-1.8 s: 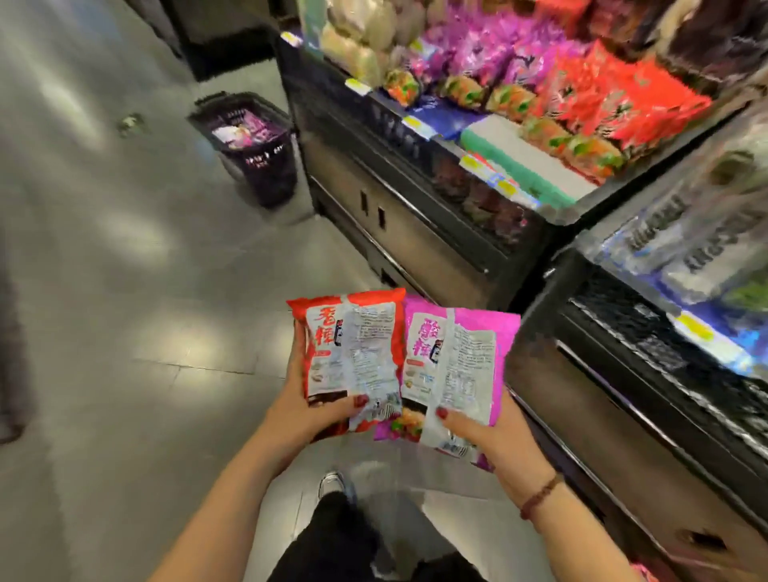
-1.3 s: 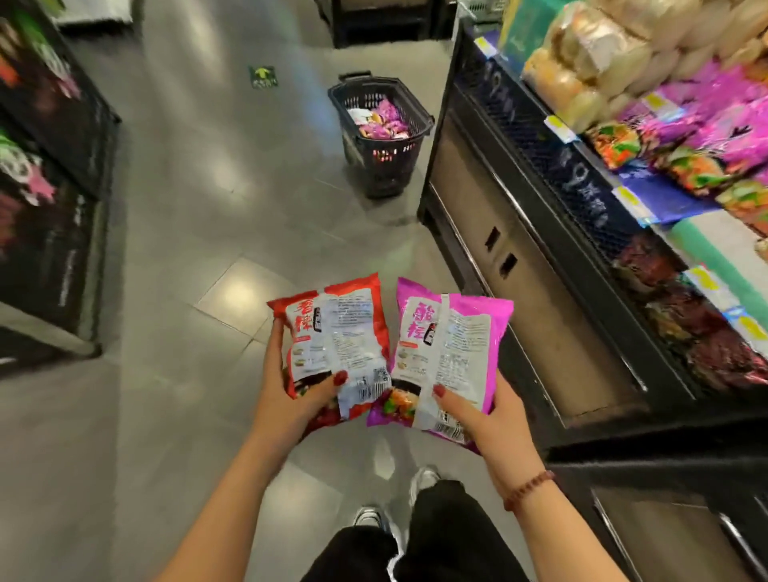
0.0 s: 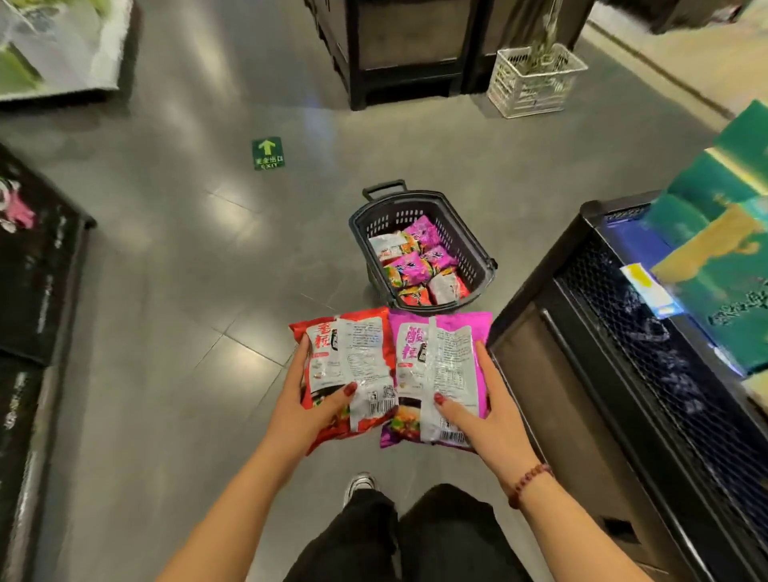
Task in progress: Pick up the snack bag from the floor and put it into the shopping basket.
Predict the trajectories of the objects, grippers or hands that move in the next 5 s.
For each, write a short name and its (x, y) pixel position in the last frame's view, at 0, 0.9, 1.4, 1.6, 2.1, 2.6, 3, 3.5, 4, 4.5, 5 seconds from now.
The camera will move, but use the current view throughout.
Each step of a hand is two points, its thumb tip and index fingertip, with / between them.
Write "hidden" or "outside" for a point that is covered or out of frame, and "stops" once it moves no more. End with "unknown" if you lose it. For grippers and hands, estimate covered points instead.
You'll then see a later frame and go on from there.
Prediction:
red snack bag: (348, 372) (412, 174) (421, 174) (421, 203) (419, 230) (418, 228) (418, 228) (418, 228) hidden hidden hidden
purple snack bag: (437, 378) (465, 182) (447, 192) (442, 220) (436, 254) (435, 254) (435, 254) (435, 254) hidden hidden hidden
left hand: (363, 387)/(316, 332) (416, 168)/(403, 145) (416, 167)/(425, 151) (414, 198)/(425, 182) (414, 231)/(426, 214) (413, 236)/(429, 227) (432, 205)/(451, 204) (456, 288)/(491, 293) (490, 521)/(543, 566) outside unknown
right hand: (435, 401)/(470, 341) (462, 182)/(489, 164) (440, 185)/(469, 186) (435, 212)/(461, 216) (426, 252)/(451, 251) (431, 248)/(445, 245) (445, 234)/(464, 239) (440, 341)/(468, 361) outside outside unknown

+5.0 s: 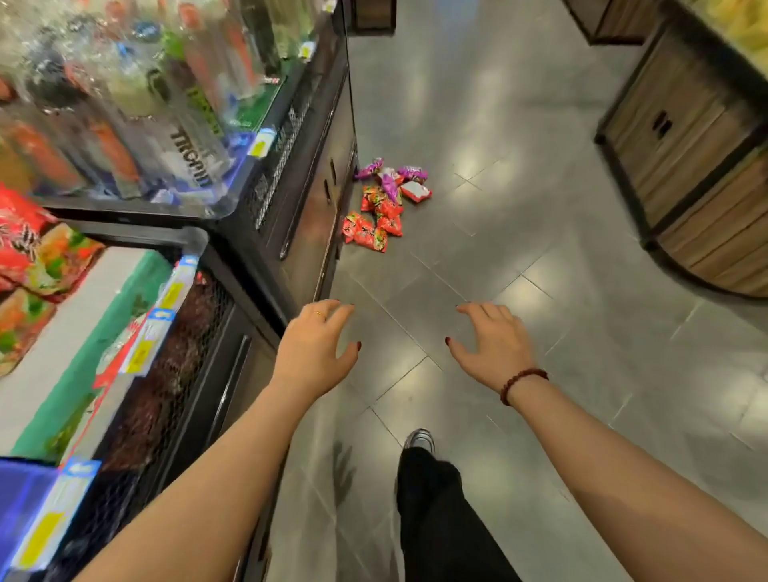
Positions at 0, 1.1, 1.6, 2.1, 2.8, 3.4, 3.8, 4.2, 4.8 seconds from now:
purple snack bag: (390, 186) (390, 186) (390, 186) (390, 186) (390, 186) (388, 185) (386, 189) (390, 165) (428, 105)
purple snack bag: (412, 174) (412, 174) (412, 174) (412, 174) (412, 174) (412, 174) (412, 176) (407, 151) (416, 90)
left hand: (354, 350)/(347, 312) (396, 105)/(392, 97) (413, 67)/(404, 62) (402, 56)/(391, 55) (405, 123)/(391, 130) (399, 183)/(384, 192) (394, 188)/(384, 195) (397, 164)/(389, 169) (434, 105)/(426, 110)
right hand: (450, 337)/(458, 308) (449, 99)/(454, 92) (456, 48)/(457, 46) (438, 40)/(434, 40) (417, 100)/(412, 100) (411, 168)/(406, 165) (410, 174)/(409, 176) (408, 147)/(404, 147) (420, 77)/(412, 77)

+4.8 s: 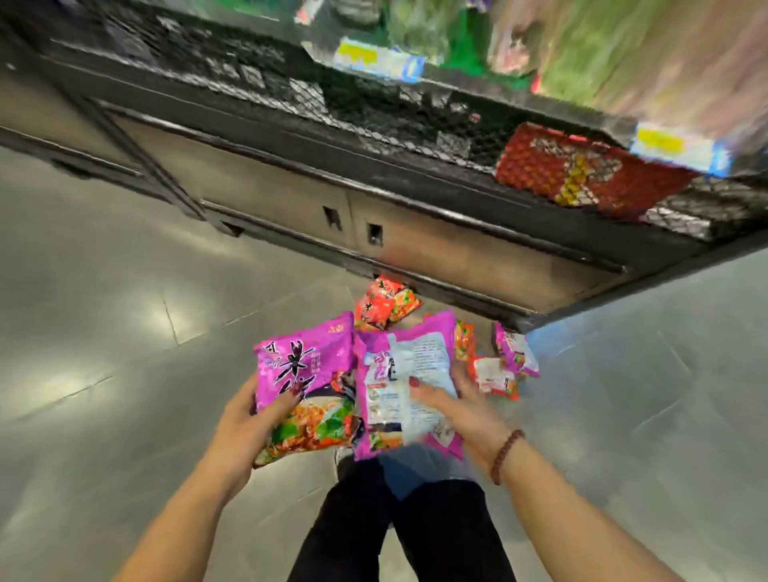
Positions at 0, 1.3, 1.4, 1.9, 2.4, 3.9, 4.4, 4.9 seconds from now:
purple snack bag: (306, 386) outside outside outside outside outside outside outside
purple snack bag: (406, 386) outside outside outside outside outside outside outside
left hand: (295, 399)/(293, 378) outside outside outside outside outside outside outside
right hand: (411, 397)/(413, 373) outside outside outside outside outside outside outside

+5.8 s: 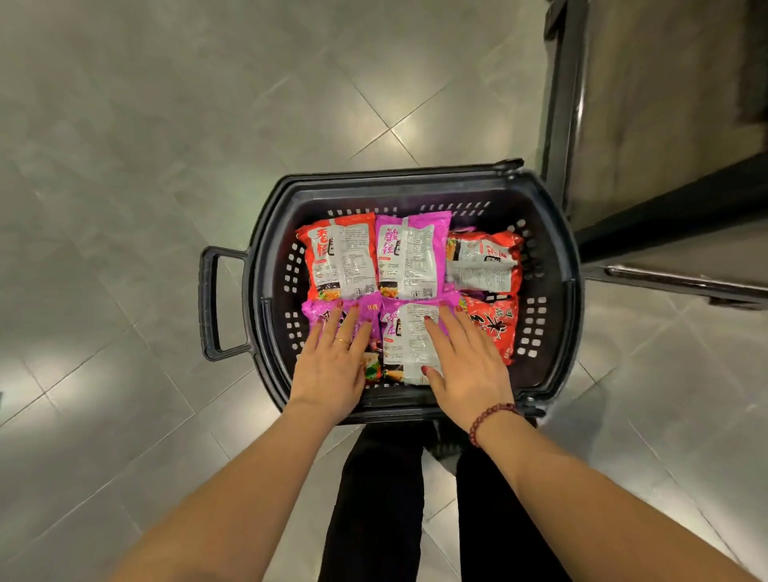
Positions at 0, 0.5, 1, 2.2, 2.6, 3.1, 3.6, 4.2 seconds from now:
left hand: (368, 361)/(367, 310) (717, 402)/(714, 320) unknown
right hand: (430, 370)/(433, 321) outside outside unknown

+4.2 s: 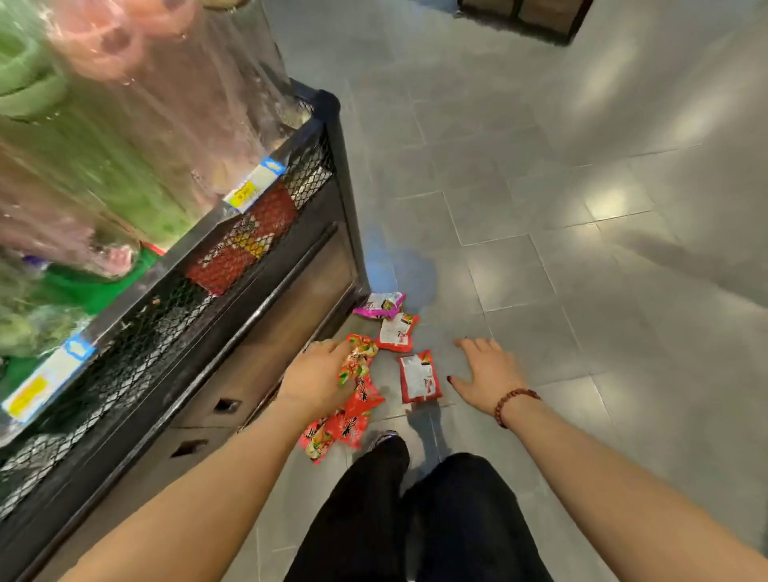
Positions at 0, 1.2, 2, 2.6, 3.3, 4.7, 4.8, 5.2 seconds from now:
red snack bag: (359, 382) (353, 385) (347, 372) (337, 432) outside hidden hidden hidden
red snack bag: (419, 377) (416, 376) (410, 336) (394, 345) outside hidden hidden hidden
left hand: (355, 372)/(353, 341) (360, 387)/(336, 383) (349, 378)/(330, 366) (346, 438)/(300, 431) outside unknown
right hand: (449, 373)/(456, 345) (403, 373)/(422, 370) (406, 335)/(411, 326) (398, 343)/(390, 323) outside unknown

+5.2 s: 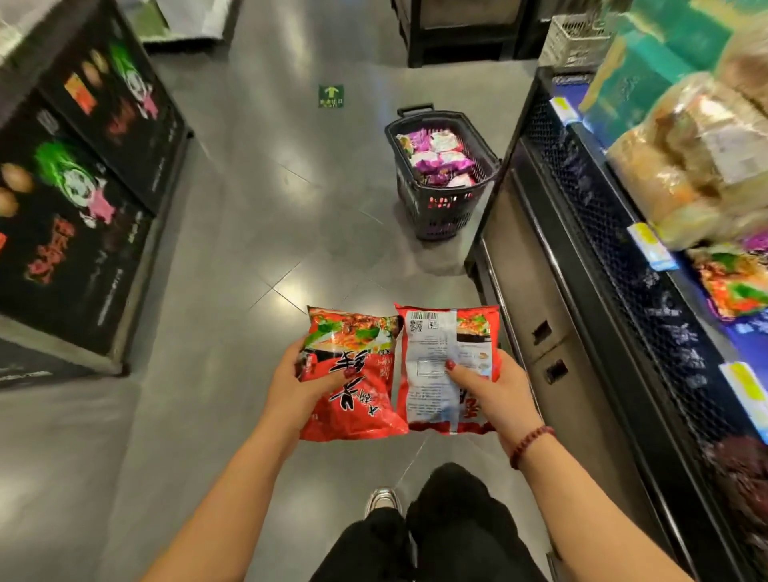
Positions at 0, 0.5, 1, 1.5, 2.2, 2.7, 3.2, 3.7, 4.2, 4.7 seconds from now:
red snack bag: (352, 373) (384, 200) (386, 124) (422, 87) (454, 94) (457, 138) (460, 146) stops
red snack bag: (449, 368) (451, 185) (437, 118) (465, 90) (478, 113) (477, 159) (477, 171) stops
left hand: (348, 373)/(322, 337) (386, 188)/(355, 161) (385, 112)/(370, 92) (422, 76)/(416, 63) (453, 89)/(463, 76) (455, 133)/(463, 123) (460, 154)/(473, 146) (459, 153)/(471, 148) (460, 96)/(476, 97) (437, 117)/(458, 121)
right hand: (447, 366)/(457, 352) (449, 184)/(455, 176) (436, 114)/(443, 114) (466, 83)/(472, 87) (478, 109)/(485, 108) (475, 153)/(481, 157) (469, 163)/(481, 167) (468, 165)/(483, 163) (459, 113)/(472, 116) (426, 133)/(434, 145)

